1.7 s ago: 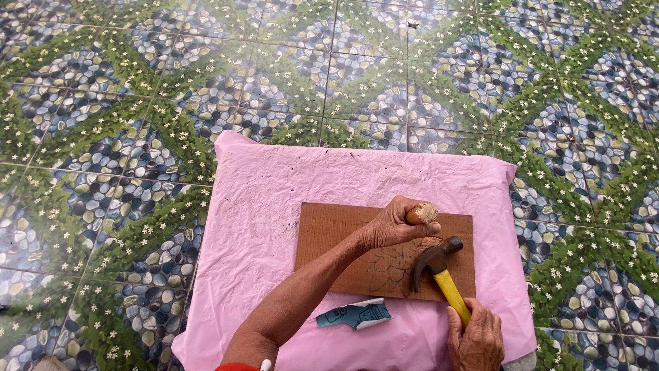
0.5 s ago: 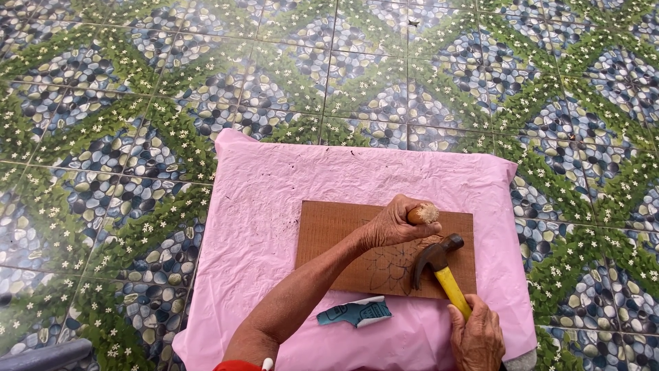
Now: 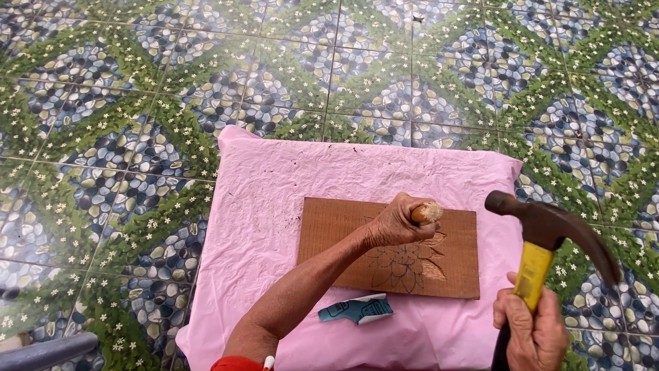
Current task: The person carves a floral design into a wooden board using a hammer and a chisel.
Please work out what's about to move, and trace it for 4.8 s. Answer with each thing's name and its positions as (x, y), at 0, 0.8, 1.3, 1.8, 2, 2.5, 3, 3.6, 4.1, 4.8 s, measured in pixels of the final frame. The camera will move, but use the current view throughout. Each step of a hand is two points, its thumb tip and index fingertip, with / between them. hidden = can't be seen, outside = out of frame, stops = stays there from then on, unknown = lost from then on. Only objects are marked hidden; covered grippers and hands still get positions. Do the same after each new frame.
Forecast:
claw hammer with yellow handle: (536, 258) (488, 244) (488, 246) (490, 248) (495, 248) (495, 248) (496, 251) (496, 251) (490, 262) (526, 286)
left hand: (436, 229)/(428, 227) (433, 228)/(424, 227) (432, 229)/(417, 228) (432, 230)/(423, 228) (431, 230)/(424, 229) (431, 231)/(422, 230) (431, 232)/(419, 231) (430, 233)/(418, 231) (429, 236)/(429, 233) (428, 240)/(424, 238)
right hand: (508, 301)/(509, 280) (481, 293)/(477, 268) (481, 295)/(476, 272) (482, 296)/(479, 273) (486, 296)/(481, 274) (486, 296)/(483, 273) (487, 298)/(484, 277) (487, 299)/(484, 277) (480, 307)/(489, 280) (507, 320)/(510, 300)

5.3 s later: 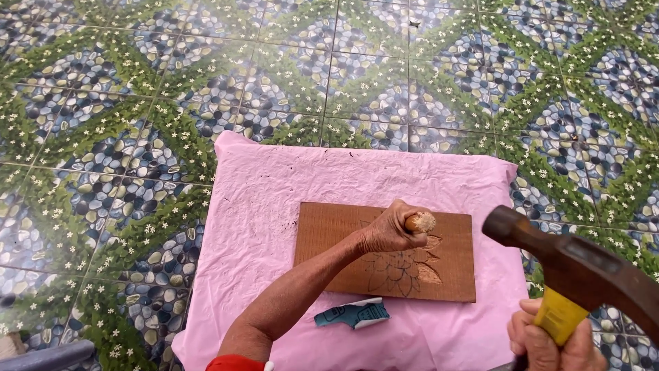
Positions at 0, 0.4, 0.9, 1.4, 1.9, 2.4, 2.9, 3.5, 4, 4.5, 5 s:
claw hammer with yellow handle: (564, 304) (606, 310) (504, 266) (495, 270) (487, 271) (486, 271) (486, 270) (534, 268) (458, 243) (454, 246) (452, 247)
chisel with wooden handle: (417, 223) (415, 225) (403, 211) (382, 196) (385, 200) (387, 202) (388, 202) (403, 213) (393, 214) (388, 216) (387, 217)
left hand: (425, 241)/(419, 236) (424, 242)/(415, 238) (418, 226)/(407, 226) (401, 203)/(391, 210) (404, 209)/(390, 216) (405, 210)/(388, 218) (405, 210)/(388, 218) (421, 223)/(413, 223) (417, 224)/(416, 217) (414, 227)/(410, 221) (415, 228)/(410, 224)
right hand: (521, 320)/(524, 303) (564, 339)/(552, 311) (498, 311)/(492, 300) (491, 309)/(480, 303) (484, 311)/(474, 304) (483, 310)/(474, 303) (483, 309)/(474, 302) (507, 298)/(505, 286) (467, 284)/(466, 275) (463, 287)/(463, 276) (462, 288)/(462, 276)

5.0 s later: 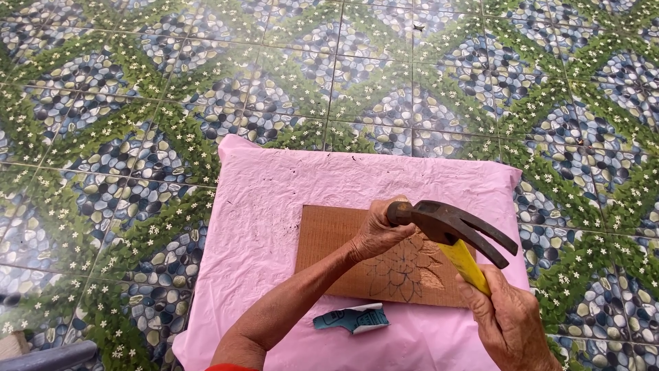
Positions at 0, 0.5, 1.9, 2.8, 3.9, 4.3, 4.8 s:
claw hammer with yellow handle: (454, 248) (454, 249) (462, 252) (488, 253) (482, 255) stops
left hand: (417, 230)/(411, 226) (417, 229)/(413, 226) (418, 225)/(407, 227) (402, 215)/(387, 224) stops
right hand: (465, 290)/(465, 277) (465, 290)/(466, 277) (516, 289)/(514, 276) (495, 294)/(488, 294) (493, 296)/(485, 297) stops

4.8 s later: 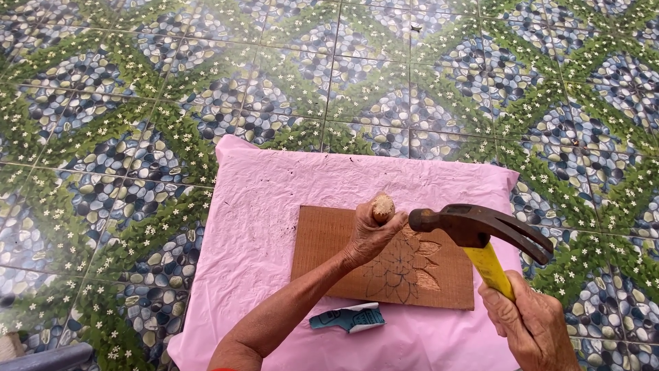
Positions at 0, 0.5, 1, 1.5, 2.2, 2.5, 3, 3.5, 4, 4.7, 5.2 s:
claw hammer with yellow handle: (479, 255) (478, 254) (482, 255) (470, 249) (481, 242) (501, 248) (481, 252) (480, 251) (569, 252) (530, 260) (502, 247)
chisel with wooden handle: (382, 211) (385, 212) (394, 214) (395, 218) (392, 219) (374, 211) (373, 214) (379, 213) (403, 219) (398, 219) (381, 215)
left hand: (404, 215)/(390, 221) (408, 216)/(389, 224) (411, 225)/(406, 216) (413, 228)/(409, 222) (409, 225)/(401, 226) (395, 216)/(386, 221) (395, 217)/(383, 225) (400, 223)/(389, 224) (412, 235)/(407, 226) (408, 235)/(396, 232) (395, 230)/(389, 226)
right hand: (490, 295)/(484, 298) (488, 294)/(484, 299) (486, 285)/(495, 270) (485, 281)/(490, 279) (496, 282)/(495, 287) (505, 289)/(495, 288) (491, 292)/(484, 293) (490, 291)/(485, 295) (540, 275)/(534, 271) (508, 289)/(499, 269) (501, 286)/(494, 280)

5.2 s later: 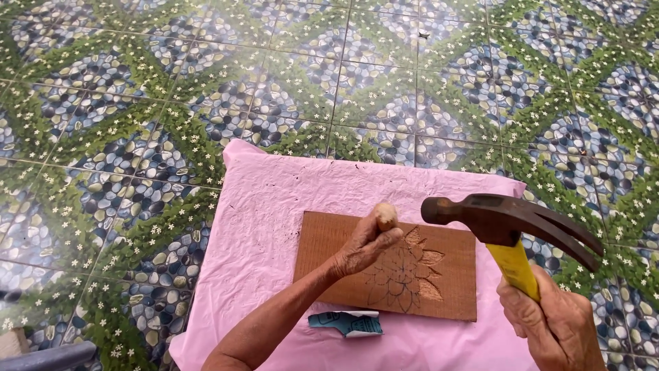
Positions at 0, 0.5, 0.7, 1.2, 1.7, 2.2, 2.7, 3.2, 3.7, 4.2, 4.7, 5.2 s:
claw hammer with yellow handle: (508, 254) (498, 261) (495, 262) (492, 262) (493, 262) (567, 264) (648, 273) (506, 250) (493, 256) (492, 257) (585, 257) (603, 241)
chisel with wooden handle: (385, 218) (379, 220) (381, 221) (390, 222) (401, 222) (411, 226) (412, 226) (402, 217) (395, 213) (401, 217) (417, 222) (416, 222)
left hand: (399, 233)/(394, 230) (393, 234)/(391, 233) (393, 236)/(395, 233) (402, 236)/(404, 230) (415, 238)/(415, 231) (422, 242)/(417, 234) (423, 242)/(416, 234) (414, 231)/(409, 226) (410, 228)/(403, 224) (415, 233)/(412, 227) (430, 241)/(424, 232) (428, 240)/(423, 233)
right hand: (506, 293)/(500, 287) (501, 300)/(492, 291) (498, 301)/(491, 297) (497, 300)/(492, 300) (498, 301)/(493, 298) (535, 287)/(530, 283) (590, 299)/(587, 299) (514, 293)/(506, 297) (503, 299)/(498, 301) (503, 300)/(499, 301) (561, 289)/(550, 290) (583, 284)/(559, 288)

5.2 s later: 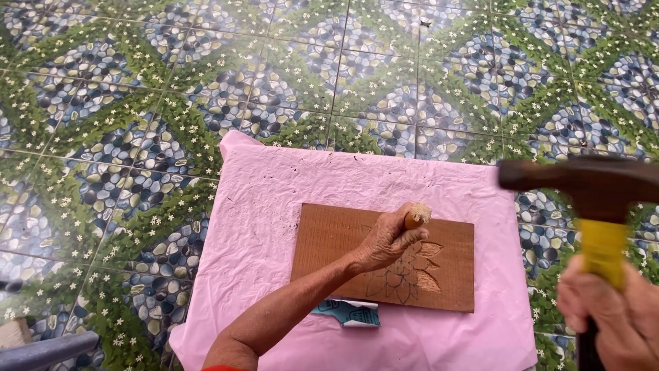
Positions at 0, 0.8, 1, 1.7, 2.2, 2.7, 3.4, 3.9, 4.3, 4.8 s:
claw hammer with yellow handle: (602, 237) (524, 245) (518, 245) (517, 245) (564, 239) (595, 216) (532, 233) (515, 230) (505, 227) (530, 233)
chisel with wooden handle: (415, 217) (392, 206) (397, 204) (406, 203) (411, 206) (410, 214) (412, 218) (406, 219) (406, 221) (393, 200)
left hand: (427, 236)/(421, 229) (409, 220)/(403, 217) (411, 220)/(408, 211) (416, 217)/(415, 211) (422, 224)/(418, 216) (423, 229)/(413, 226) (423, 229)/(413, 227) (420, 228)/(409, 227) (420, 230)/(411, 227) (408, 215)/(403, 211)
right hand: (581, 279)/(557, 283) (524, 286)/(513, 294) (521, 287)/(509, 295) (521, 286)/(509, 294) (546, 276)/(530, 285) (566, 259)/(548, 264) (569, 275)/(537, 270) unknown

